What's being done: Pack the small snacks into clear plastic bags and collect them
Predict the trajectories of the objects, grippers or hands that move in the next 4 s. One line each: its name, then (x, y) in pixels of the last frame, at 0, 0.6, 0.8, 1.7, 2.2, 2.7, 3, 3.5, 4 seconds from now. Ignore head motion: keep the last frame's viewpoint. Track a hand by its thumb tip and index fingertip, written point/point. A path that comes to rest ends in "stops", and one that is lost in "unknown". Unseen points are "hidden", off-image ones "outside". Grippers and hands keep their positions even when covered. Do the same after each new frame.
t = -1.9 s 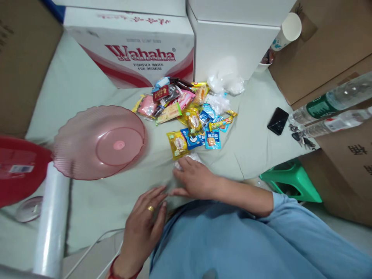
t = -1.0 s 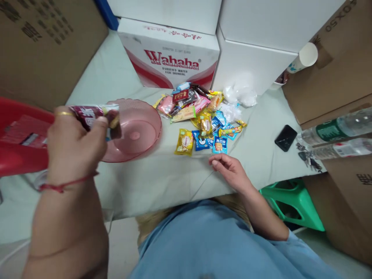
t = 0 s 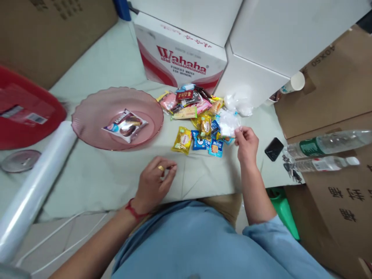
clear plastic wrap piece: (228, 122) (203, 147) (202, 148) (219, 149) (205, 149) (202, 151) (208, 146) (207, 147) (212, 159)
left hand: (175, 166)/(177, 167) (205, 148)/(200, 152) (208, 155)/(203, 156) (205, 144)/(205, 154) (192, 148)/(185, 151) (190, 153)/(190, 158) (199, 170)/(194, 154) (197, 154)/(195, 155) (189, 147)/(186, 153)
right hand: (235, 128)/(236, 130) (208, 159)/(208, 158) (210, 154)/(210, 152) (228, 159)/(229, 160) (220, 164)/(217, 165) (213, 154)/(214, 150) (207, 149)/(207, 151) (214, 151)/(214, 155) (237, 162)/(237, 166)

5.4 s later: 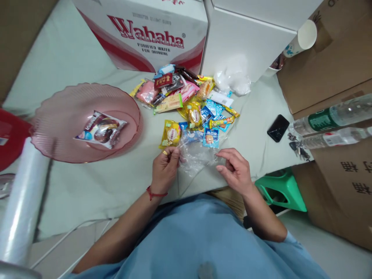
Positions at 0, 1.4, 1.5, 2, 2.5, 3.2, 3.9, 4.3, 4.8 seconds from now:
clear plastic wrap piece: (196, 156) (230, 159) (229, 158) (228, 158) (301, 228) hidden hidden hidden hidden
clear plastic wrap piece: hidden hidden hidden hidden hidden (239, 86) (209, 142) (204, 144) (204, 143)
left hand: (180, 149)/(181, 157) (191, 148)/(186, 155) (193, 149)/(188, 155) (191, 151)/(189, 152) (194, 157)/(197, 155) (187, 161)/(197, 154) (206, 149)/(203, 149) (206, 151)/(200, 148) (204, 154)/(200, 146)
right hand: (211, 168)/(210, 155) (282, 163)/(281, 162) (244, 170)/(249, 165) (262, 181)/(262, 180) unknown

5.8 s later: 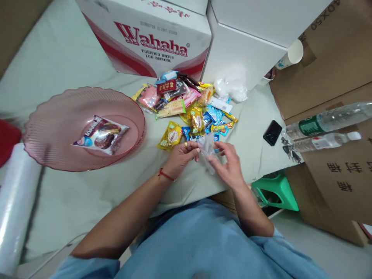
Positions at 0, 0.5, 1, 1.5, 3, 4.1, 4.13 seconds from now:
clear plastic wrap piece: (207, 150) (223, 159) (218, 156) (201, 154) (177, 175) (202, 172) (203, 170)
left hand: (204, 150)/(202, 149) (198, 146)/(195, 144) (217, 153)/(211, 158) (174, 166)/(168, 165) (147, 184)/(138, 183) (186, 167)/(181, 177) (183, 165)/(179, 176)
right hand: (214, 155)/(216, 148) (242, 149)/(242, 150) (225, 156)/(226, 156) (228, 170)/(228, 170) (220, 187)/(210, 189) (215, 156)/(213, 150) (217, 155)/(215, 150)

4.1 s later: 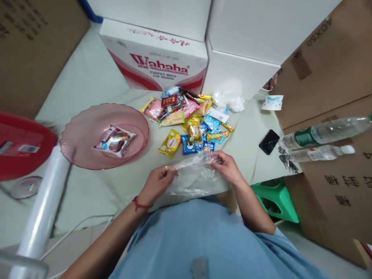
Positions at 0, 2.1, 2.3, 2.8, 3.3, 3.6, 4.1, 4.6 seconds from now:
clear plastic wrap piece: (195, 175) (193, 175) (190, 175) (190, 180) (207, 175) (203, 178) (203, 173) (196, 180)
yellow snack packet: (194, 129) (194, 129) (194, 129) (194, 129) (194, 129) (194, 129) (221, 137) (201, 167)
left hand: (177, 170)/(174, 179) (160, 187)/(166, 173) (164, 184)/(168, 170) (160, 183)/(163, 177) (178, 176)/(182, 164) (179, 175)/(185, 165) (184, 177)/(186, 163) (185, 189)/(186, 170)

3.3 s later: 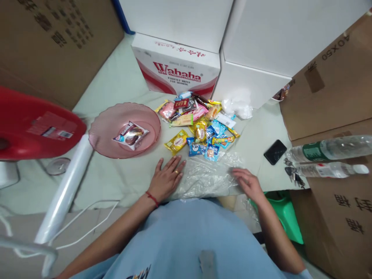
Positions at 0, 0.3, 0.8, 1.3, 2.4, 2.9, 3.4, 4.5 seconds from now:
clear plastic wrap piece: (208, 177) (204, 179) (205, 174) (197, 179) (200, 165) (204, 165) (205, 163) (190, 157)
yellow snack packet: (201, 132) (201, 132) (226, 141) (204, 168) (203, 165) (203, 165) (203, 165) (197, 161)
left hand: (181, 173)/(186, 163) (182, 173)/(188, 164) (186, 176)/(190, 163) (186, 187)/(189, 169) (177, 159)/(173, 161) (183, 173)/(192, 167) (198, 160)/(192, 140) (174, 159)/(174, 155)
right hand: (238, 176)/(231, 175) (208, 135)/(210, 133) (218, 148)/(224, 138) (207, 176)/(202, 163) (223, 153)/(220, 151) (203, 147)/(201, 146) (203, 146)/(202, 148) (201, 151)/(202, 154)

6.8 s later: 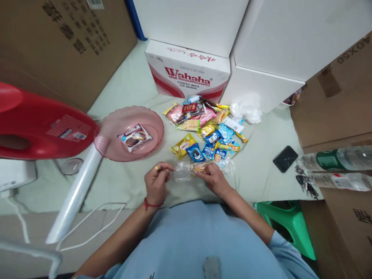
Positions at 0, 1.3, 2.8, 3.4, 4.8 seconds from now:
clear plastic wrap piece: (198, 170) (199, 162) (164, 163) (164, 160) (189, 159)
yellow snack packet: (200, 168) (199, 164) (164, 163) (165, 162) (189, 160)
pink translucent bowl: (130, 134) (130, 134) (130, 134) (151, 150) (179, 143)
left hand: (170, 167)/(176, 167) (201, 177)/(206, 170) (159, 168)/(166, 161) (155, 158)/(159, 150) (151, 181)/(158, 172)
right hand: (202, 175)/(193, 173) (206, 160)/(204, 161) (170, 161)/(169, 156) (185, 149)/(185, 146) (212, 151)/(211, 143)

